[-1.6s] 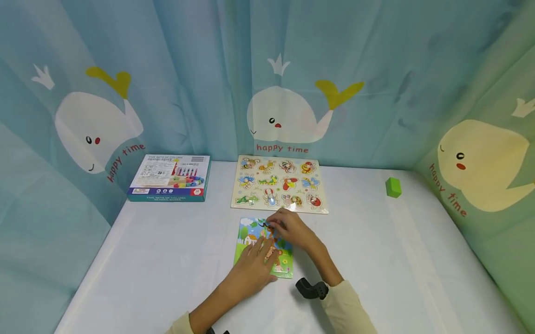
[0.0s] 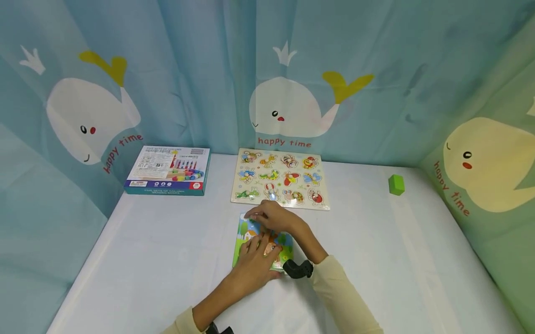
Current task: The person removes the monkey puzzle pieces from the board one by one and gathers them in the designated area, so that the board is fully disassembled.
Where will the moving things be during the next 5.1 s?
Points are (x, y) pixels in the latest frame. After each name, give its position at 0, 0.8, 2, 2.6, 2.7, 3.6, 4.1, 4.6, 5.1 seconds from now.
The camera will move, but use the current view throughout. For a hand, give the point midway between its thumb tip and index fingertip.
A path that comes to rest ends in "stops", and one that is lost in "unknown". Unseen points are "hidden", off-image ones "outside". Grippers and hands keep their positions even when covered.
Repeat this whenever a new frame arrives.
puzzle piece with cloud and treetop: (248, 221) (248, 220) (251, 219) (263, 216) (270, 213) (311, 226) stops
right hand: (259, 218) (255, 219) (263, 217) (275, 207) (282, 206) (326, 220) (327, 221) (323, 226) (323, 227)

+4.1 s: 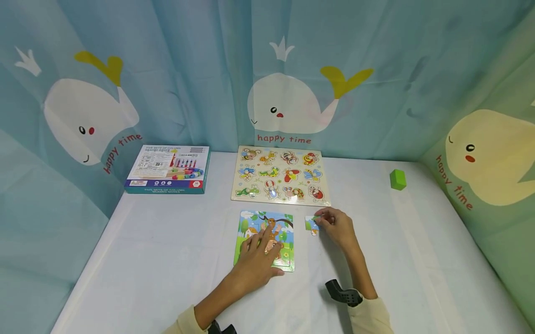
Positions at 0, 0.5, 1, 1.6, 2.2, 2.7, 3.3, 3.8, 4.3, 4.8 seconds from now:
right hand: (327, 218) (324, 223) (324, 223) (324, 223) (288, 214) (270, 218) (268, 218) (266, 218) (271, 217) (273, 218)

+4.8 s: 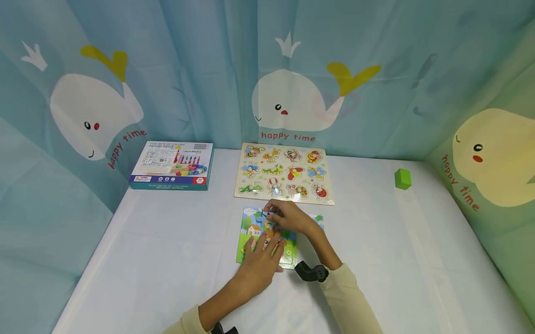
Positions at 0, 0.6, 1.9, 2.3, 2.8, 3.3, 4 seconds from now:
puzzle piece with monkey tail: (269, 215) (271, 215) (299, 202) (334, 212) (340, 224) stops
right hand: (276, 216) (279, 217) (313, 199) (352, 209) (358, 219) (355, 222) (353, 225)

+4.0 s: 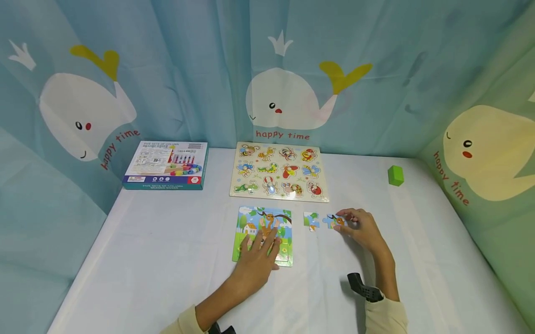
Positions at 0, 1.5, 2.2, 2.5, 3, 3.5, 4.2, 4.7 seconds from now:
puzzle piece with tree branch: (283, 218) (283, 218) (282, 218) (280, 217) (279, 215) (289, 206) (348, 203) (360, 224)
right hand: (347, 222) (283, 221) (284, 222) (284, 216) (285, 215) (301, 203) (365, 200) (378, 219)

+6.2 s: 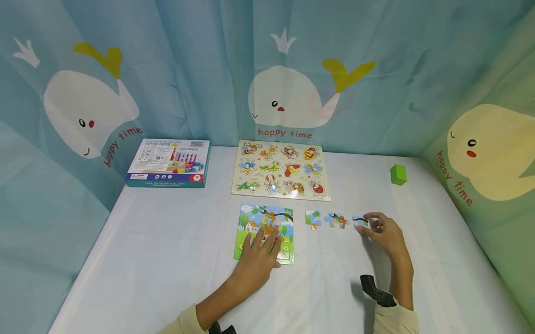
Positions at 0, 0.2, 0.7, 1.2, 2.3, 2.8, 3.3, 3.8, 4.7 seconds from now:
right hand: (371, 224) (372, 223) (374, 220) (328, 208) (264, 221) (264, 222) (263, 224) (262, 224) (265, 215)

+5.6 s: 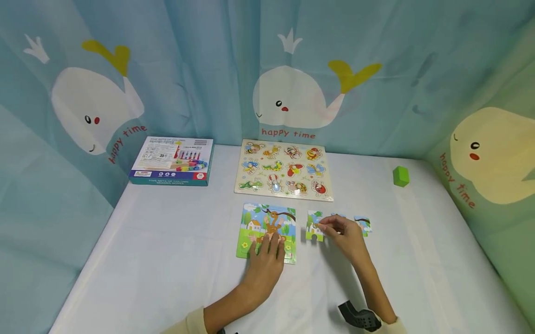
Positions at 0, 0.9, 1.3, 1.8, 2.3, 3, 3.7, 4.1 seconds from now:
puzzle piece with house: (315, 231) (316, 238) (316, 239) (318, 240) stops
left hand: (289, 252) (290, 250) (290, 251) (290, 251) (290, 251) (290, 251) (295, 265) (293, 266)
right hand: (330, 225) (329, 234) (328, 242) (329, 243) (329, 243) (322, 228) (281, 218) (279, 219)

